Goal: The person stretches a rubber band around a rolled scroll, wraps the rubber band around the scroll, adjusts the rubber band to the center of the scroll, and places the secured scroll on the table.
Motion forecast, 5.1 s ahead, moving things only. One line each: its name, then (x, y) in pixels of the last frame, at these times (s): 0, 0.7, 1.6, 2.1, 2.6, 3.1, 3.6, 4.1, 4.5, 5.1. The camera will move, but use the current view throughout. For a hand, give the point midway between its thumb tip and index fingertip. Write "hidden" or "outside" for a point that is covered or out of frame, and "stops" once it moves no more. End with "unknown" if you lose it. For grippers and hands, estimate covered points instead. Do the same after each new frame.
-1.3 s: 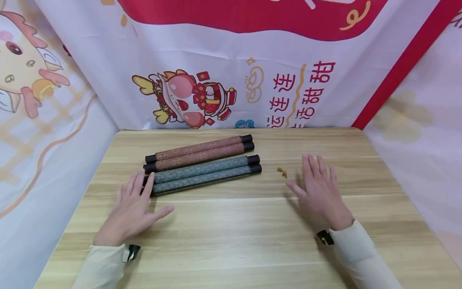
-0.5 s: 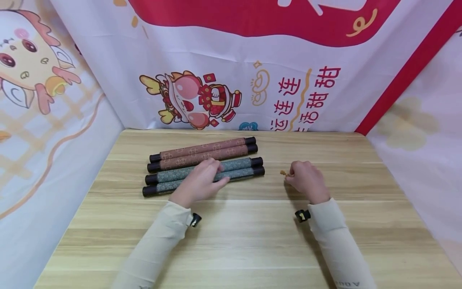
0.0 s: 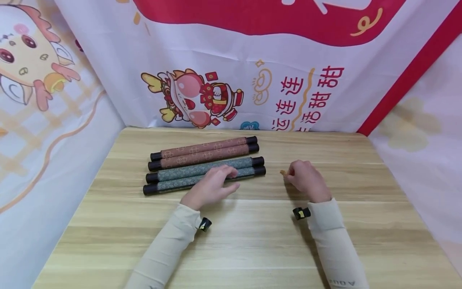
yellow rubber band: (283, 173) (249, 181) (250, 178) (243, 176) (244, 178) (245, 182) (248, 173) (223, 177) (232, 179) (240, 188)
left hand: (236, 179) (241, 178) (235, 179) (236, 178) (239, 180) (240, 183) (223, 177) (215, 168) (225, 174) (234, 183)
right hand: (283, 178) (247, 186) (253, 181) (244, 184) (243, 182) (242, 184) (268, 171) (272, 164) (257, 173) (241, 182)

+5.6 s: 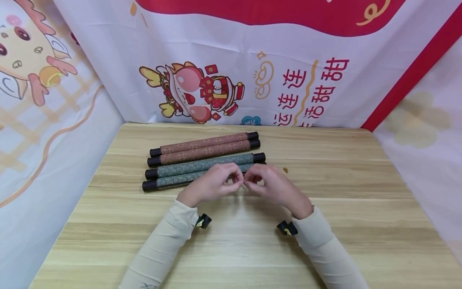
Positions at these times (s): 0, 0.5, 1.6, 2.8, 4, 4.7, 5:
yellow rubber band: (243, 185) (245, 171) (250, 187) (251, 188) (243, 170) (260, 173) (264, 176)
left hand: (238, 183) (220, 171) (246, 187) (243, 179) (243, 182) (219, 167) (210, 168)
right hand: (240, 183) (262, 173) (247, 188) (248, 183) (236, 170) (252, 176) (256, 177)

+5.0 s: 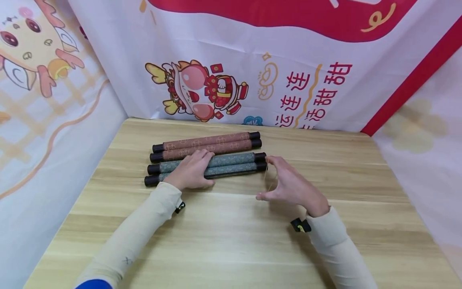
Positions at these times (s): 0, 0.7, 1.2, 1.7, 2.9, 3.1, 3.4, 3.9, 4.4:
green patterned rolled scroll: (206, 169) (205, 170) (200, 175) (207, 179) (211, 184) stops
yellow rubber band: (266, 175) (275, 175) (275, 176) (272, 177) (256, 179) (254, 181) (253, 181) (253, 182) hidden
left hand: (213, 166) (211, 167) (207, 174) (209, 179) (212, 183) (213, 185) (225, 183) (250, 185) (247, 181)
right hand: (258, 176) (267, 176) (267, 174) (263, 174) (253, 179) (252, 180) stops

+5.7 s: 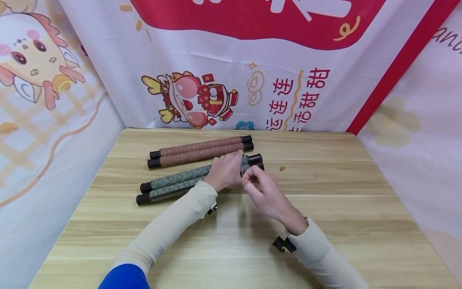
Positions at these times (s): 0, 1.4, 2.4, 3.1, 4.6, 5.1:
green patterned rolled scroll: (203, 179) (196, 169) (205, 179) (206, 180) (211, 183) (212, 181)
yellow rubber band: (242, 173) (235, 166) (245, 170) hidden hidden (235, 177)
left hand: (241, 167) (242, 146) (248, 155) (250, 155) (264, 175) (235, 177)
right hand: (239, 183) (235, 192) (246, 176) (255, 157) (261, 158) (261, 159)

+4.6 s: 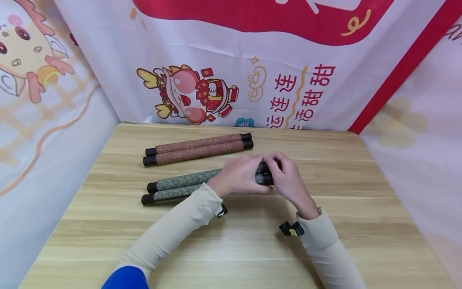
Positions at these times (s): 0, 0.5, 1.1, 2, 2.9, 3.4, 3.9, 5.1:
green patterned rolled scroll: (209, 184) (211, 182) (209, 184) (210, 182) (213, 182) (210, 186) (190, 183) (167, 186)
yellow rubber band: hidden (235, 177) hidden hidden (210, 186) (209, 191) (190, 186) hidden
left hand: (264, 176) (234, 178) (262, 177) (244, 177) (215, 185) (213, 187) (194, 186) (174, 183)
right hand: (262, 159) (262, 160) (260, 161) (260, 160) (263, 160) (260, 165) (271, 166) (289, 170)

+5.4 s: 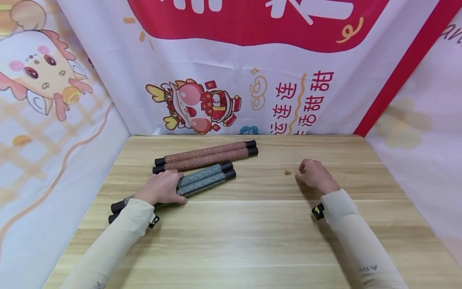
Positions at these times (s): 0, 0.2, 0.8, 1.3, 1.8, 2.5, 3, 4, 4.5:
yellow rubber band: (287, 173) (287, 173) (287, 173) (286, 172) (283, 173) (267, 182) (257, 188) (251, 190) (249, 185)
left hand: (183, 188) (183, 188) (187, 183) (208, 179) (231, 190) (246, 191) (252, 191) (232, 192) (223, 192)
right hand: (293, 173) (293, 172) (289, 173) (285, 173) (282, 174) (266, 184) (256, 189) (267, 184) (271, 178)

